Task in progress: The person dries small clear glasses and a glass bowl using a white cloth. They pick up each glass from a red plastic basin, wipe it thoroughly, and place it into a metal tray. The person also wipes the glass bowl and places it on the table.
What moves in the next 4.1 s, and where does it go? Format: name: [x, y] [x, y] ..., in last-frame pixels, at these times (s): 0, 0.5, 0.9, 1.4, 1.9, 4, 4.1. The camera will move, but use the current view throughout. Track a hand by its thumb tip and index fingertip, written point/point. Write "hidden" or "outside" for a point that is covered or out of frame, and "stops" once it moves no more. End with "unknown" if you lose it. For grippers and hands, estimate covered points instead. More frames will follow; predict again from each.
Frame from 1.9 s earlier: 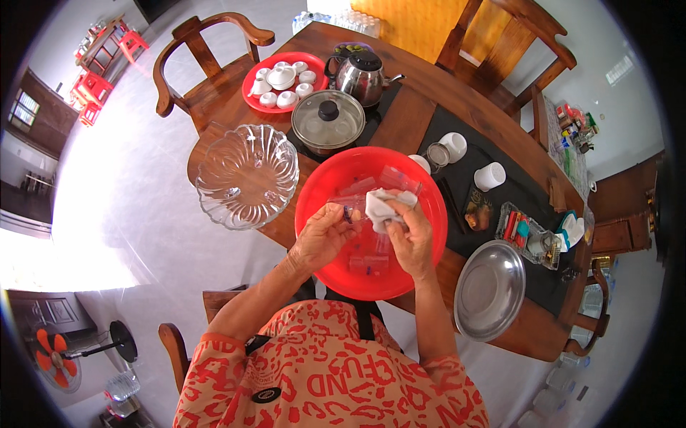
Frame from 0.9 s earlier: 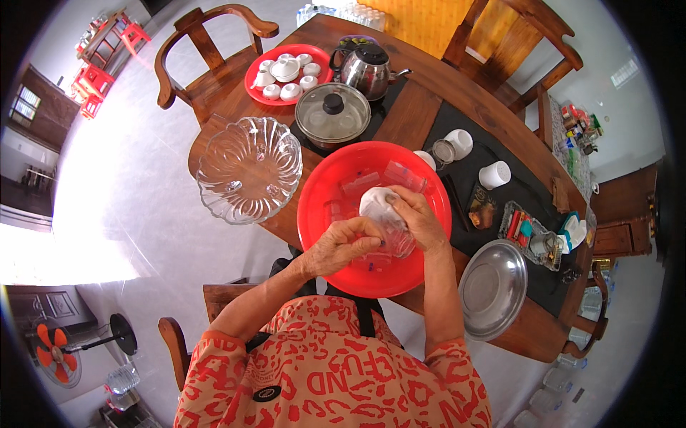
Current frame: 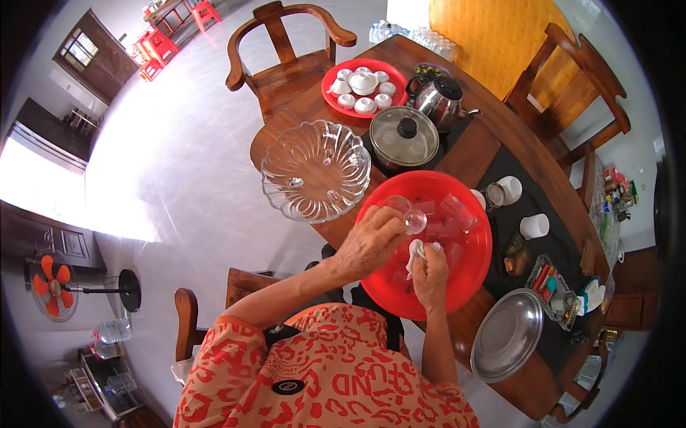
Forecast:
white cloth: [418, 255] [415, 258] [416, 253] [407, 240] [412, 240] stops
small clear glass: [405, 216] [321, 164] stops
small clear glass: hidden [387, 240] [387, 240] [387, 240] [386, 234] [416, 224] [417, 222]
left hand: [402, 238]/[404, 230] [326, 182]/[324, 174] [321, 180]/[323, 172] [348, 202]/[351, 189] [396, 254]/[401, 222] [401, 208]/[422, 211] [405, 206]/[422, 208]
right hand: [418, 258]/[416, 250] [417, 260]/[413, 253] [416, 257]/[418, 248] [403, 254]/[405, 239] [403, 255]/[405, 239] [422, 237]/[419, 230] [410, 240]/[413, 231]

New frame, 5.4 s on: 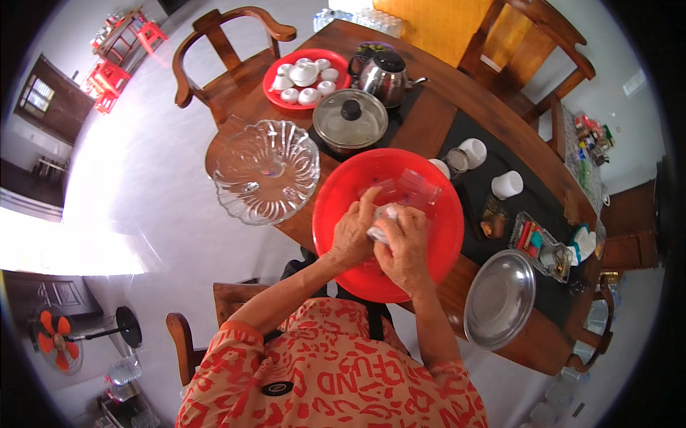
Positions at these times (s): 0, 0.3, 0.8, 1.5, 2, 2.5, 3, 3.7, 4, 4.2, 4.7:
white cloth: [383, 223] [404, 218] [399, 207] [365, 219] [375, 218] [392, 205] [384, 211] [382, 213] [370, 217] [364, 230] [376, 224]
small clear glass: [381, 217] [399, 236] [389, 210] [361, 193] [360, 195] [361, 198] [361, 195] [362, 201] [355, 200] [350, 189] [346, 191]
left hand: [389, 234]/[379, 189] [390, 247]/[398, 199] [395, 223]/[394, 186] [360, 186]/[356, 174] [359, 185]/[361, 186] [358, 182]/[377, 183] [348, 182]/[379, 195] [364, 191]/[361, 186] [358, 190]/[358, 183] [352, 183]/[349, 173] [354, 188]/[347, 174]
right hand: [386, 235]/[382, 218] [401, 218]/[395, 212] [413, 209]/[403, 196] [356, 235]/[355, 217] [376, 234]/[385, 210] [394, 213]/[406, 193] [386, 226]/[387, 204] [378, 231]/[368, 202] [365, 238]/[353, 207] [373, 240]/[362, 216] [374, 236]/[377, 214]

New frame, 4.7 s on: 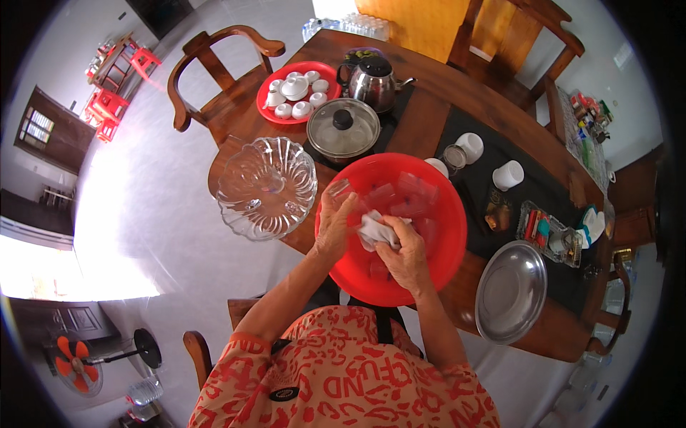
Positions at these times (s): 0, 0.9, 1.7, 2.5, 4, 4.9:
white cloth: [375, 230] [391, 210] [376, 238] stops
small clear glass: [345, 200] [369, 201] [354, 204] [406, 232] [481, 278] hidden
left hand: [352, 196]/[344, 183] [371, 202]/[373, 185] [339, 189]/[360, 190] [385, 207]/[399, 209] [443, 308]/[435, 305] [319, 221]/[300, 205]
right hand: [375, 242]/[376, 220] [400, 201]/[391, 191] [383, 232]/[396, 210] [392, 245]/[431, 220] [469, 284]/[500, 264] [427, 243]/[435, 224]

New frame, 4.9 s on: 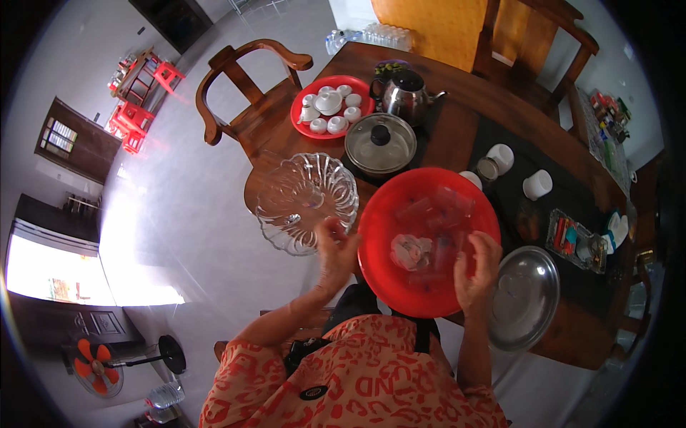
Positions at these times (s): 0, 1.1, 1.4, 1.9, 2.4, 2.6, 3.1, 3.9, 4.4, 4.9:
small clear glass: [312, 199] [365, 215] [504, 307] [507, 313] [503, 307] stops
scalloped glass bowl: [307, 203] [307, 203] [307, 203] [307, 203] [307, 203] [307, 203] [307, 203] [292, 207] [448, 231] [572, 316]
left hand: [359, 236]/[339, 220] [375, 232]/[367, 199] [482, 312]/[503, 283] [485, 319]/[501, 298] [481, 316]/[495, 301] [459, 306]/[467, 295] [336, 261]/[345, 273] [276, 264]/[279, 249] [377, 272]/[390, 247] [527, 316]/[531, 310]
right hand: [463, 256]/[472, 237] [368, 239]/[387, 189] [489, 315]/[522, 292] [496, 320]/[520, 308] [492, 315]/[516, 301] [497, 318]/[526, 304] [384, 230]/[389, 215] [345, 197]/[347, 189] [491, 269]/[494, 252] [556, 371]/[559, 363]

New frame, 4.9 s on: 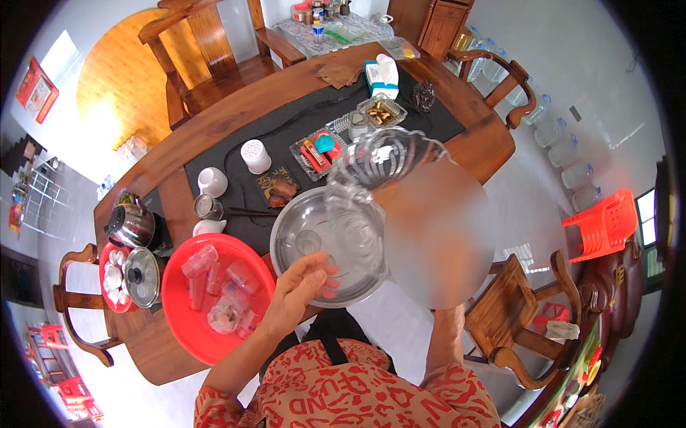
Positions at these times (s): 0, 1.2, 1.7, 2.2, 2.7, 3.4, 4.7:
scalloped glass bowl: [386, 198] [428, 185] [428, 198] [349, 233] [350, 229] [305, 262] [305, 262]
round metal tray: [328, 246] [333, 250] [312, 243] [163, 318] [168, 364] [170, 346] [154, 347]
left hand: [316, 272]/[325, 257] [323, 301]/[324, 291] [287, 317]/[289, 299] [188, 380]/[186, 365] [203, 398]/[202, 394] [201, 376]/[202, 374] [222, 290]/[198, 277]
right hand: [444, 240]/[441, 229] [452, 218]/[449, 211] [446, 235]/[445, 228] [390, 255]/[389, 245] [390, 249]/[390, 239] [275, 267]/[262, 256] [253, 316]/[238, 311]

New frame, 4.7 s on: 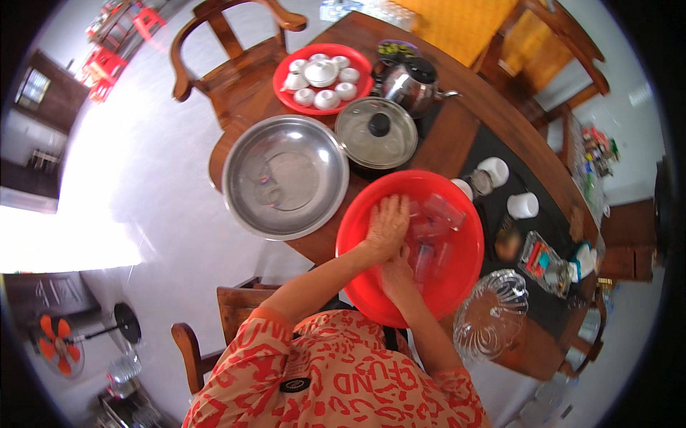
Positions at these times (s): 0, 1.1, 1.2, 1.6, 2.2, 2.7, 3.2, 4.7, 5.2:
white cloth: hidden [408, 220] [405, 220] [396, 243] [385, 264] [401, 260] [416, 222] [418, 247] [408, 258]
small clear glass: [405, 210] [394, 236] [391, 233] [391, 228] [386, 227] [383, 227] [401, 241] [401, 243] [403, 255]
left hand: [399, 227]/[402, 196] [379, 218]/[406, 222] [377, 216]/[405, 220] [376, 215]/[396, 218] [370, 202]/[387, 205] [366, 198]/[386, 209] [383, 212]/[411, 216] [389, 218]/[396, 231] [399, 230]/[397, 237]
right hand: [377, 263]/[373, 244] [405, 227]/[409, 207] [406, 226]/[408, 207] [393, 258]/[401, 235] [382, 266]/[389, 244] [395, 270]/[401, 250] [417, 231]/[418, 214] [425, 262]/[418, 243] [421, 276]/[404, 260]

